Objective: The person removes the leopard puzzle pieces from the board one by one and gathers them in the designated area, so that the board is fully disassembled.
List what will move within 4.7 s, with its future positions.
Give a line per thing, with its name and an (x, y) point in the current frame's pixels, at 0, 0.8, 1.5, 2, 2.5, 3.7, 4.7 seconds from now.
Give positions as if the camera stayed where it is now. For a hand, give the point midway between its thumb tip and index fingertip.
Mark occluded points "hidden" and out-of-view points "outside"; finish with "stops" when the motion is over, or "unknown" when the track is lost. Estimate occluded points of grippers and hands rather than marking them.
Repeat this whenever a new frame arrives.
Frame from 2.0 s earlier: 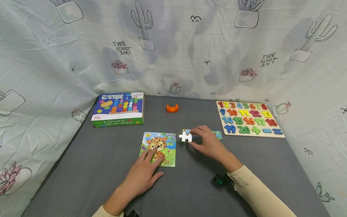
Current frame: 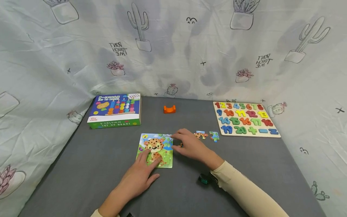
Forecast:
puzzle piece with leopard nose: (156, 149) (156, 149) (155, 148) (155, 147) (157, 146) (202, 146) (202, 148)
right hand: (169, 144) (155, 146) (154, 145) (153, 148) (157, 146) (203, 144) (203, 148)

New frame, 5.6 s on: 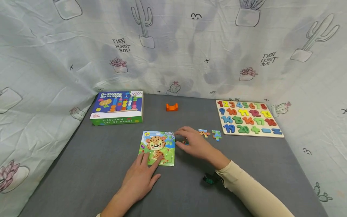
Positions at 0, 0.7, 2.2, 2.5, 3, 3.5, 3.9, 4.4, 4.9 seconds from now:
puzzle piece with purple bug: (146, 146) (146, 146) (147, 145) (151, 143) (163, 138) (187, 137) (204, 138) (217, 142) (219, 145)
right hand: (173, 140) (151, 144) (149, 145) (152, 142) (165, 138) (189, 137) (208, 138) (221, 143) (224, 146)

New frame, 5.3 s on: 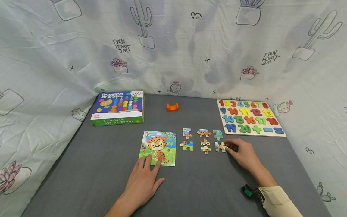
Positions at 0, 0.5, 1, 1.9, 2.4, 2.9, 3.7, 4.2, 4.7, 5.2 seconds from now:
right hand: (225, 147) (225, 147) (220, 141) (179, 149) (169, 160) (168, 160) (167, 159) (167, 159) (167, 158) (169, 152)

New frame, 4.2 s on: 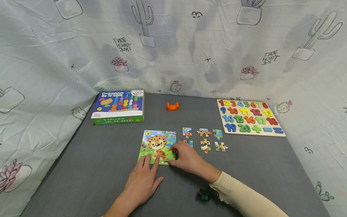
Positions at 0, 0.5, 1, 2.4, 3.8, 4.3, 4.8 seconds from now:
green corner puzzle piece with leopard tail: (170, 157) (170, 156) (170, 153) (218, 153) (222, 161) stops
left hand: (160, 170) (159, 169) (159, 169) (160, 169) (159, 170) (155, 168) (152, 169)
right hand: (167, 158) (167, 157) (169, 151) (221, 157) (222, 159) (185, 149) (160, 158)

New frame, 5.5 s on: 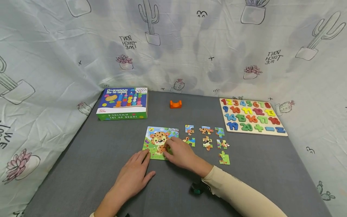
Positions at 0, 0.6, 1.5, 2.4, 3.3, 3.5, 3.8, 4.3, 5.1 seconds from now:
puzzle piece with leopard body: (159, 153) (160, 152) (164, 151) (202, 155) (209, 157) stops
right hand: (162, 152) (161, 152) (166, 150) (205, 156) (211, 158) (209, 155) (193, 147) (157, 151) (151, 152)

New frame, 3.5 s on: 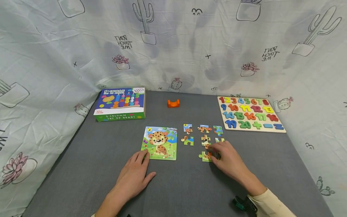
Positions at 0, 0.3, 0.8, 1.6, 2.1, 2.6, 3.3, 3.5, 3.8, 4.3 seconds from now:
green grass corner puzzle piece: (147, 151) (147, 151) (147, 151) (148, 152) (148, 150) (163, 144) (189, 153) (189, 155) (188, 156) (191, 155)
left hand: (150, 165) (150, 165) (148, 164) (145, 162) (144, 162) (146, 163) (147, 164) (147, 165) (146, 164) (146, 162)
right hand: (208, 154) (192, 146) (156, 151) (149, 152) (150, 148) (166, 143) (191, 152) (191, 155) (190, 156) (194, 153)

